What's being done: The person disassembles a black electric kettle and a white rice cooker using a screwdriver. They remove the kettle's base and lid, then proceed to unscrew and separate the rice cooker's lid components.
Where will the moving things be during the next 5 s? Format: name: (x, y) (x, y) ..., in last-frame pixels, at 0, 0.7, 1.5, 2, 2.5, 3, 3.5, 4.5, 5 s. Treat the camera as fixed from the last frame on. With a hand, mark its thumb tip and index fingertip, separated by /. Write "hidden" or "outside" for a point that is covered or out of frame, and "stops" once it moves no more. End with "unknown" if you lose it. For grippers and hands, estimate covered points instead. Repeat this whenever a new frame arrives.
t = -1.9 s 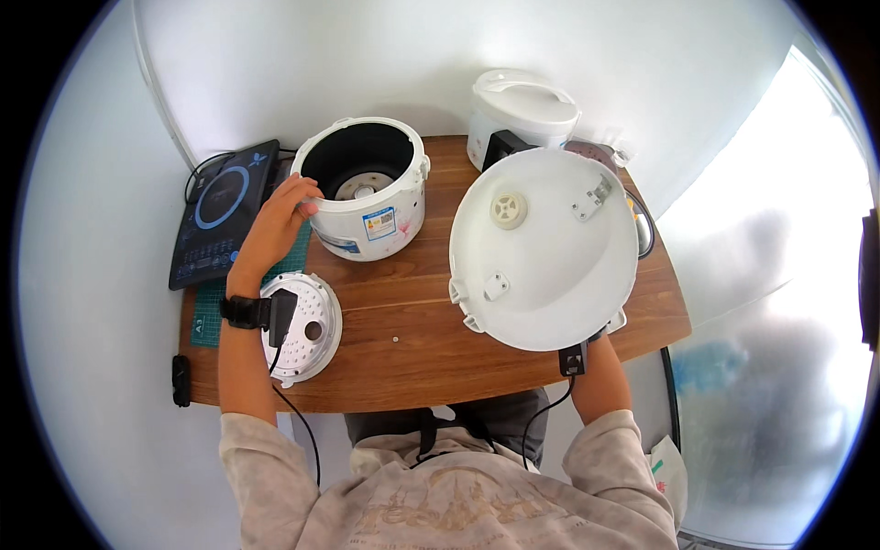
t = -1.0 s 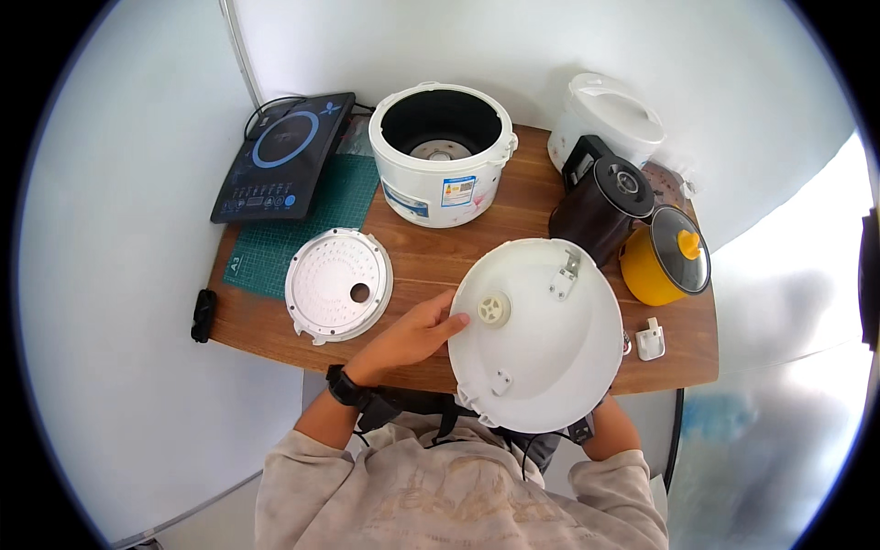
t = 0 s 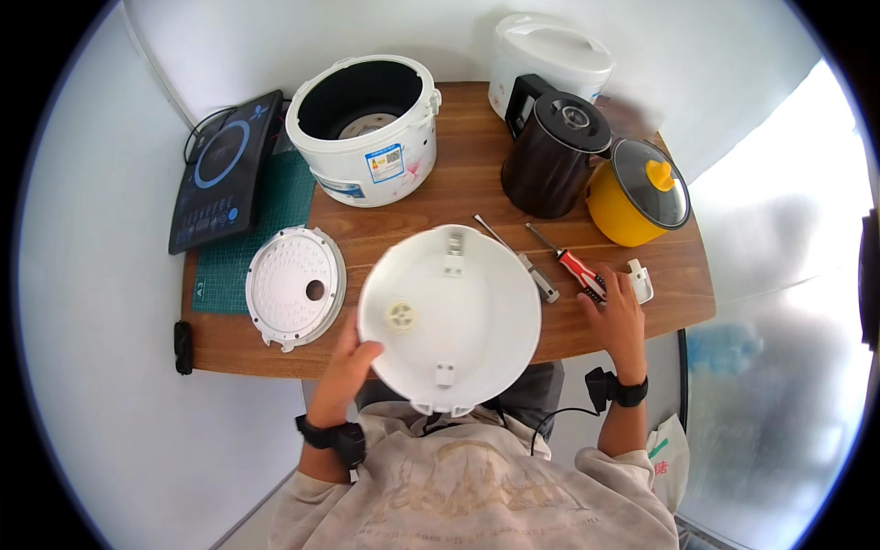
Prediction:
white rice cooker outer lid: (450, 319) (469, 319) (473, 316) (476, 314) (478, 314) (475, 318) (472, 320) stops
stars-and-stripes screwdriver: (577, 269) (600, 266) (526, 313) (527, 314) (496, 283) (511, 272) (509, 258) (470, 236) (459, 231)
cream round steam valve: (400, 316) (428, 312) (434, 315) (441, 301) (444, 314) (436, 323) (432, 326) stops
left hand: (376, 347)/(373, 303) (405, 340)/(407, 308) (401, 274)/(410, 283) (441, 242)/(456, 221) (455, 265)/(475, 236) (445, 268)/(467, 242) (437, 267)/(463, 241) stops
right hand: (587, 296)/(602, 270) (610, 282)/(630, 268) (551, 297)/(577, 287) (539, 303)/(563, 285) (527, 299)/(549, 274) (545, 295)/(563, 273) (548, 297)/(560, 253) (521, 254)/(558, 208) (512, 250)/(548, 204)

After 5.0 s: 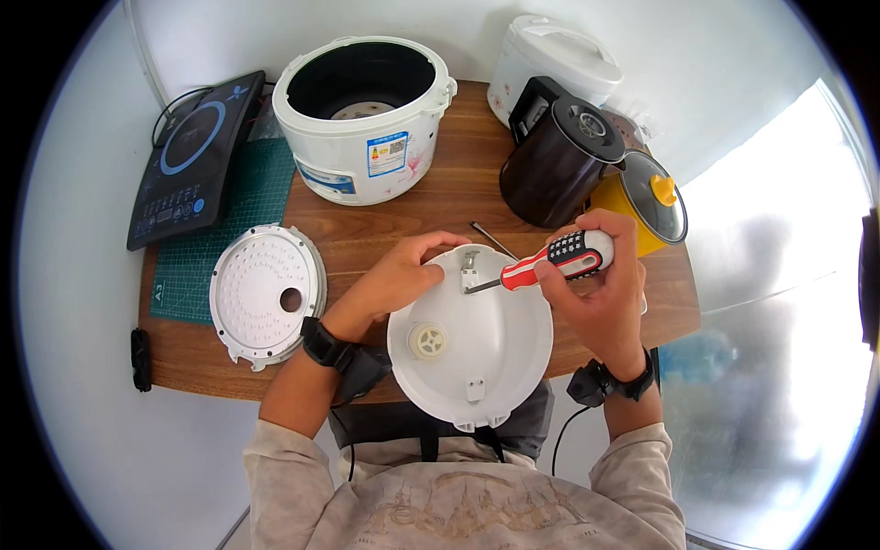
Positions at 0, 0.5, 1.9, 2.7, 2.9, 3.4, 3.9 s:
stars-and-stripes screwdriver: (547, 264) (548, 266) (521, 253) (519, 245) (514, 254) (518, 248) (520, 243)
right hand: (537, 267)/(580, 220) (539, 268)/(577, 222) (529, 239)/(549, 206) (517, 253)/(541, 208) (509, 260)/(538, 212) (511, 259)/(541, 211) (512, 252)/(544, 204)

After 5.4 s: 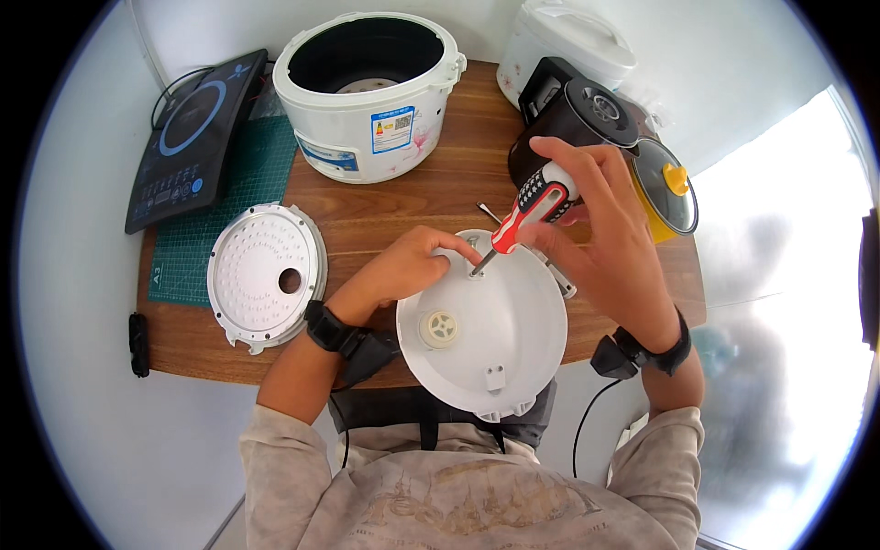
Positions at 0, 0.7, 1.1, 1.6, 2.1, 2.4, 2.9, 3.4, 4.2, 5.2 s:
stars-and-stripes screwdriver: (527, 213) (531, 221) (527, 221) (524, 222) (547, 225) (584, 229) (591, 255) (584, 258) (655, 305) (580, 348)
cream round steam valve: (440, 327) (437, 328) (437, 329) (438, 330) (433, 328) (430, 327) (428, 336) (429, 340) stops
left hand: (439, 271)/(474, 267) (461, 276)/(471, 268) (465, 282)/(469, 271) (467, 284)/(470, 271) (469, 276)/(469, 264) (463, 270)/(462, 262) (428, 272)/(437, 266) (419, 270)/(432, 247) (430, 368)/(438, 332) (431, 366)/(440, 334)
right hand: (540, 229)/(546, 152) (528, 236)/(545, 161) (526, 235)/(538, 158) (522, 238)/(531, 160) (550, 237)/(572, 159) (595, 239)/(632, 170) (602, 262)/(635, 202) (596, 263)/(626, 206) (678, 301)/(701, 252) (552, 335)/(554, 291)

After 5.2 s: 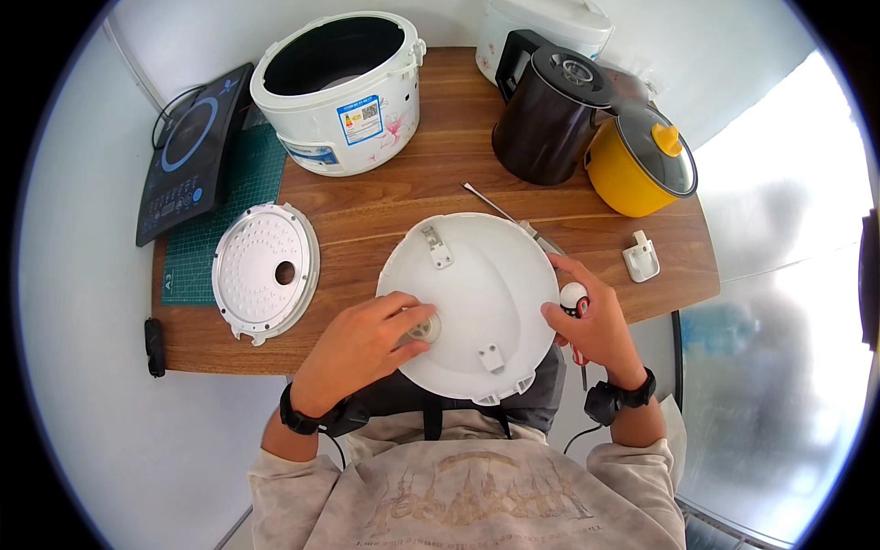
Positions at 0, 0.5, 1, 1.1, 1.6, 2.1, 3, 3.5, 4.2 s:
white rice cooker outer lid: (467, 307) (468, 302) (474, 297) (473, 298) (473, 297) (473, 295) (527, 270) (538, 267) (532, 280)
stars-and-stripes screwdriver: (576, 323) (572, 321) (578, 319) (576, 320) (577, 319) (575, 317) (621, 324) (621, 328) (617, 339)
cream round steam valve: (424, 326) (424, 323) (433, 321) (431, 322) (432, 321) (432, 316) (432, 316) (432, 316) (384, 236)
translucent gasket ring: hidden hidden hidden hidden hidden (419, 310) (352, 265) (358, 247) hidden
left hand: (423, 347)/(430, 315) (421, 341)/(432, 311) (426, 337)/(441, 315) (426, 338)/(439, 317) (424, 336)/(440, 314) (418, 332)/(438, 305) (354, 284)/(355, 241) (363, 263)/(360, 232) (391, 251)/(382, 219)
right hand: (545, 310)/(547, 265) (550, 302)/(547, 260) (556, 296)/(552, 261) (556, 295)/(551, 260) (556, 294)/(552, 258) (557, 293)/(551, 258) (612, 282)/(610, 244) (619, 285)/(616, 250) (611, 299)/(609, 261)

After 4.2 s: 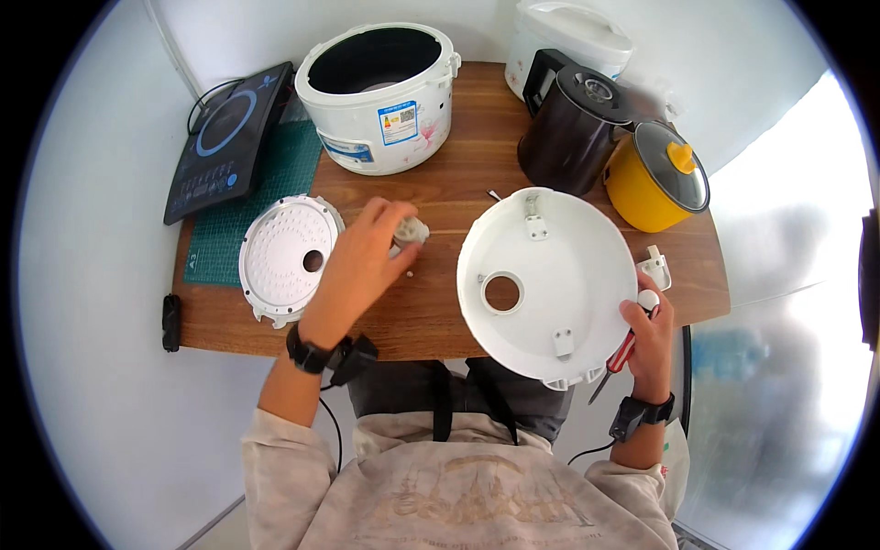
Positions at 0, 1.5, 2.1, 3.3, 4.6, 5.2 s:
white rice cooker outer lid: (547, 286) (501, 319) (498, 309) (485, 308) stops
stars-and-stripes screwdriver: (626, 346) (592, 348) (590, 341) (656, 255) (483, 216) (462, 216)
cream round steam valve: (411, 232) hidden (409, 201) stops
left hand: (415, 248)/(410, 218) (473, 185)/(469, 186) (478, 194)/(476, 187) (446, 261)/(450, 246) stops
right hand: (622, 306)/(621, 271) (575, 321)/(571, 288) (572, 310)/(570, 278) (634, 218)/(667, 195) (470, 205)/(508, 165) (450, 231)/(476, 180)

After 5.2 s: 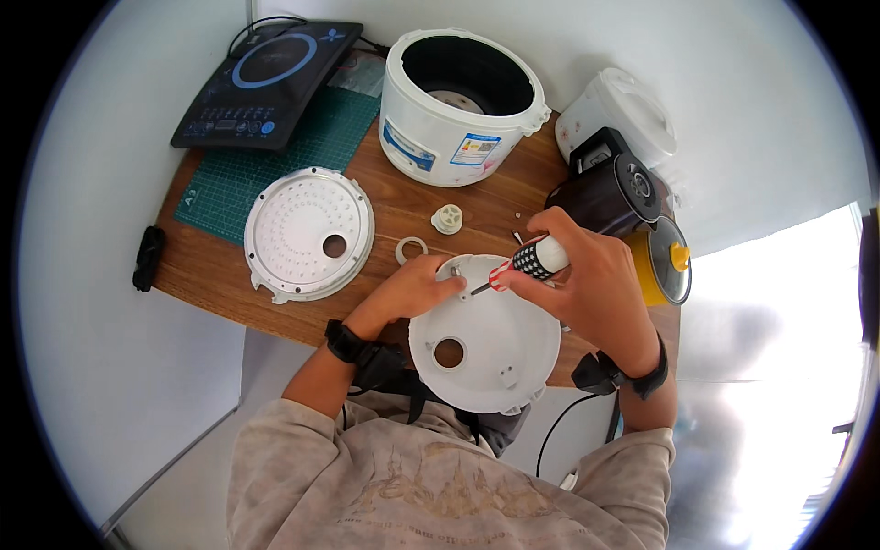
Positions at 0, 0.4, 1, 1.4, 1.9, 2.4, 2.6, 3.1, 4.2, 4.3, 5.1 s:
right hand: (506, 275)/(541, 241) (516, 265)/(554, 244) (520, 273)/(545, 238) (528, 257)/(551, 227) (507, 276)/(530, 239) (515, 282)/(528, 235) (518, 272)/(535, 232) (503, 287)/(519, 230) (538, 267)/(551, 223) (540, 267)/(551, 224) (515, 284)/(545, 223)

